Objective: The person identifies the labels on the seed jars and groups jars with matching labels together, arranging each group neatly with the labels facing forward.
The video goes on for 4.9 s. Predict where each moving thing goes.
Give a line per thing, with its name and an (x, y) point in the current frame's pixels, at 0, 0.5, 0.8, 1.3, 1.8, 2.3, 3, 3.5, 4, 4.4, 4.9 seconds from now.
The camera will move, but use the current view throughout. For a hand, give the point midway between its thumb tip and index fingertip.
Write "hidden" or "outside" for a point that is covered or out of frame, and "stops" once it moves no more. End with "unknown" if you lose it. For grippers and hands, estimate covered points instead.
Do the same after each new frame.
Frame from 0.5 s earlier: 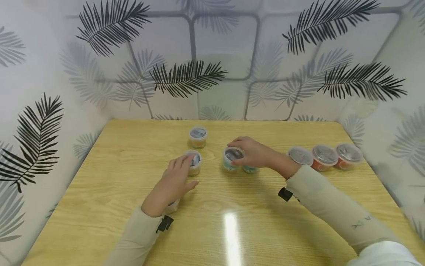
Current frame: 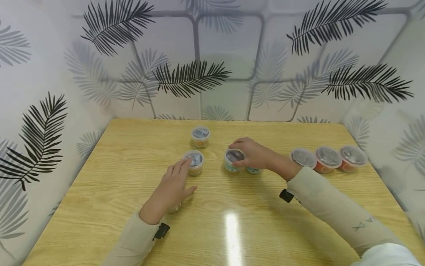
teal-label seed jar: (254, 168) (260, 168) (261, 158) stops
yellow-label seed jar: (194, 163) (194, 163) (194, 163) (194, 163) (194, 163) (195, 163) (206, 180) (220, 188) (228, 178) (221, 184) (217, 179)
left hand: (196, 170) (197, 168) (197, 168) (197, 167) (197, 165) (194, 164) (194, 164) (196, 165) (211, 172) (211, 179) (209, 178)
right hand: (230, 154) (234, 156) (235, 156) (235, 157) (215, 155) (194, 156) (204, 175) (219, 179) (234, 168) (230, 172) (228, 169)

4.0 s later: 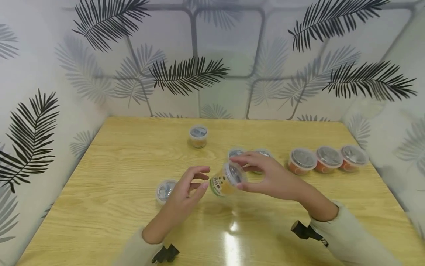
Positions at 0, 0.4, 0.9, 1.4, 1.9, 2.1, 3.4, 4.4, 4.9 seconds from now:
yellow-label seed jar: (227, 180) (220, 185) (216, 181) (213, 180) (215, 182) (217, 179) (198, 165) stops
left hand: (209, 172) (210, 179) (207, 179) (206, 181) (209, 183) (207, 180) (181, 182) (181, 181) (175, 182)
right hand: (233, 169) (229, 173) (227, 170) (225, 168) (225, 169) (222, 168) (197, 159) (197, 159) (192, 160)

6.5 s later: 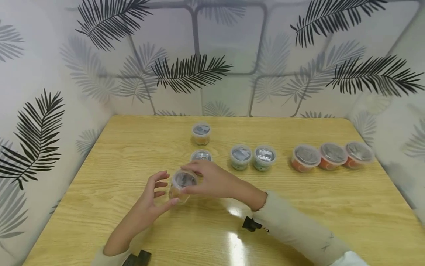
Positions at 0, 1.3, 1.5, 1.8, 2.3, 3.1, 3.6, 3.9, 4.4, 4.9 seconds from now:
yellow-label seed jar: (183, 185) (191, 179) (191, 178) (191, 177) (192, 177) (195, 178) (193, 183) (190, 184) (182, 178) (173, 171)
left hand: (177, 182) (184, 179) (185, 179) (186, 180) (187, 180) (188, 181) (193, 182) (191, 180) (185, 175) (178, 166)
right hand: (185, 175) (202, 167) (202, 166) (204, 165) (205, 167) (205, 168) (197, 176) (192, 176) (184, 173) (197, 150)

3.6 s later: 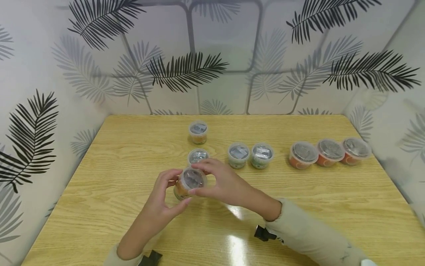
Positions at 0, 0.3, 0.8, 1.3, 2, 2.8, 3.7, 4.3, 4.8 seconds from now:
yellow-label seed jar: (190, 183) (187, 183) (179, 177) (170, 171) (173, 163) (175, 162) stops
yellow-label seed jar: (198, 132) (198, 132) (198, 132) (198, 132) (198, 132) (196, 131) (205, 129) (211, 152) (205, 163)
left hand: (190, 182) (188, 180) (182, 175) (175, 165) (179, 158) (180, 157) (180, 156) (197, 156) (199, 165)
right hand: (194, 176) (189, 176) (181, 172) (194, 149) (201, 129) (198, 127) (206, 124) (219, 141) (217, 152)

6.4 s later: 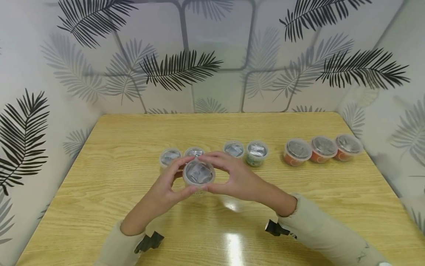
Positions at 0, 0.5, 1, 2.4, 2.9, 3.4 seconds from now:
yellow-label seed jar: (199, 174) (195, 171) (191, 179) (144, 166) (144, 163) hidden
left hand: (198, 170) (195, 169) (194, 175) (153, 162) (151, 158) unknown
right hand: (202, 170) (202, 168) (199, 173) (229, 167) (251, 168) unknown

